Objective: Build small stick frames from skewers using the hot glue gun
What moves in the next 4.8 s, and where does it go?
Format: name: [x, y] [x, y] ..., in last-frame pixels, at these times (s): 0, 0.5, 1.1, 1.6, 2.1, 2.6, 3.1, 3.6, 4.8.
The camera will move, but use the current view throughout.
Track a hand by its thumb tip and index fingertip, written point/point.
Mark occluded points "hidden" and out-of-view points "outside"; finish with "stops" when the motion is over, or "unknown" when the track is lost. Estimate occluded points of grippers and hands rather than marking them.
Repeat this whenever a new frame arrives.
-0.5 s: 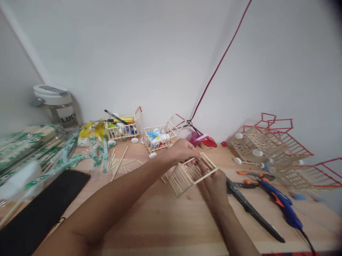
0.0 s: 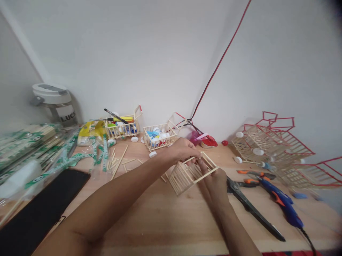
wooden skewer basket frame: [191, 173] [192, 173] [192, 173] [192, 173] [192, 173] [192, 173] [192, 173] [190, 173] [184, 164]
left hand: [198, 158]/[196, 160] [200, 158]/[196, 161] [201, 157]/[197, 160] [201, 157]/[197, 159] [201, 157]/[196, 159] [201, 156]/[196, 159] [202, 156]/[197, 159] [200, 156]/[195, 157] [193, 148]/[189, 150]
right hand: [199, 163]/[195, 165] [200, 163]/[195, 164] [199, 162]/[196, 158] [199, 162]/[196, 159] [199, 162]/[196, 159] [199, 162]/[196, 158] [199, 161]/[195, 158] [197, 161]/[194, 158] [192, 154]/[188, 153]

